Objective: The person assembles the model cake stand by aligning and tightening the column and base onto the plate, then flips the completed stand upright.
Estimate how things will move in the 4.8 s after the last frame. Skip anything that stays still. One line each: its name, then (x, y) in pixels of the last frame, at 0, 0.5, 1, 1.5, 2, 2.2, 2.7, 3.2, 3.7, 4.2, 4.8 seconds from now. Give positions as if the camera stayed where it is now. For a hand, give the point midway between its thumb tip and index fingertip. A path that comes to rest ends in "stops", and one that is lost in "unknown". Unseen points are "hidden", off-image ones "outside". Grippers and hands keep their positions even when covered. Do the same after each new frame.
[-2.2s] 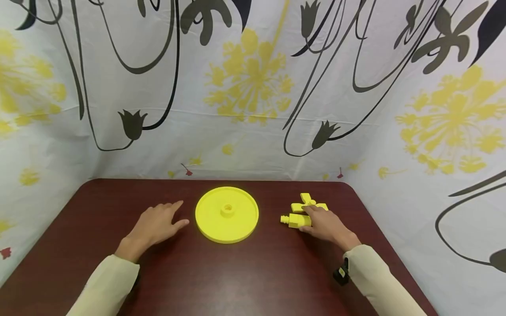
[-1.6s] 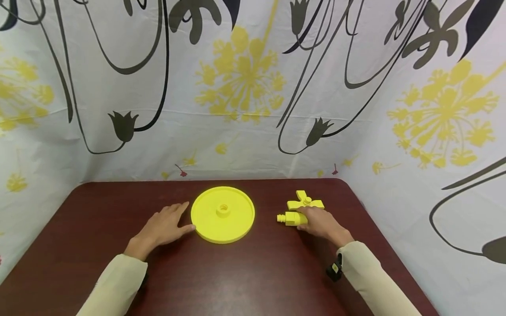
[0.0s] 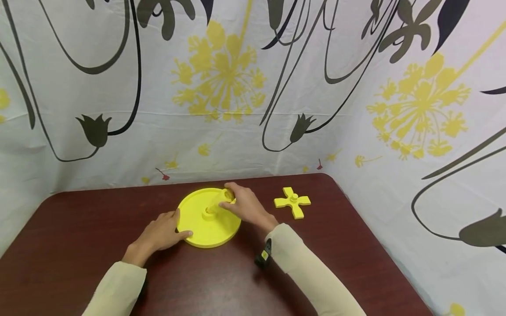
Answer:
yellow threaded column: (218, 203) (209, 203) stops
right hand: (226, 195) (212, 196) stops

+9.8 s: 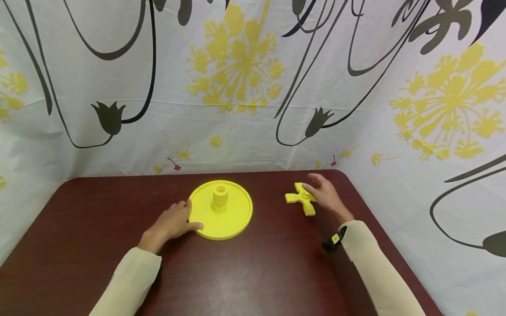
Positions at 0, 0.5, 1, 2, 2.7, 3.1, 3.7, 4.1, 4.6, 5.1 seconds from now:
yellow cross-shaped base: (304, 197) (304, 197) (297, 196) (262, 182) (227, 183) (213, 182) (215, 186) stops
right hand: (310, 179) (319, 194) (313, 201) (274, 173) (232, 174) (218, 185) (220, 183) (239, 181) (239, 189) (240, 177)

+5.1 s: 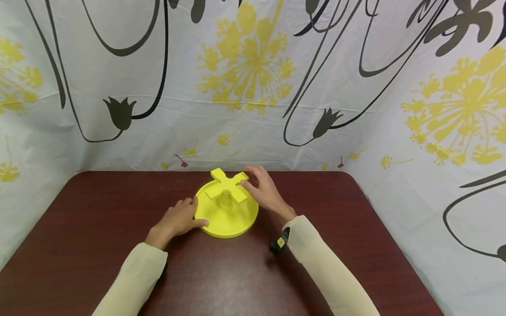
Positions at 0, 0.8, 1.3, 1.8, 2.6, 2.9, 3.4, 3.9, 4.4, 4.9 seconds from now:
right hand: (246, 176) (243, 186) (240, 189) (245, 178) (242, 187) (241, 189) (241, 177) (241, 183) (238, 190) (237, 190)

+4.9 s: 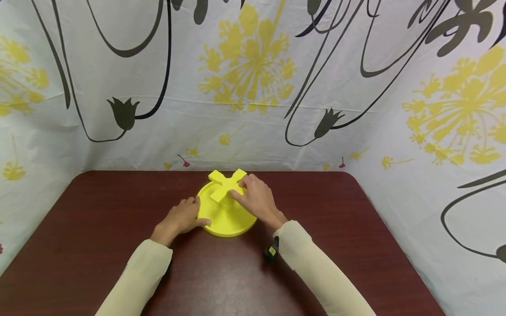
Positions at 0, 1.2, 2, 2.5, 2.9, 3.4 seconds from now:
yellow round plate: (227, 212) (228, 212) (232, 193) (233, 178) (236, 169) (236, 173)
yellow threaded column: hidden (228, 198) (233, 174) (233, 153) hidden hidden
yellow cross-shaped base: (229, 184) (229, 185) (234, 156) (233, 145) (234, 138) hidden
left hand: (208, 209) (210, 211) (209, 189) (206, 177) (208, 172) (209, 172)
right hand: (239, 190) (256, 206) (267, 191) (270, 184) (274, 175) (275, 176)

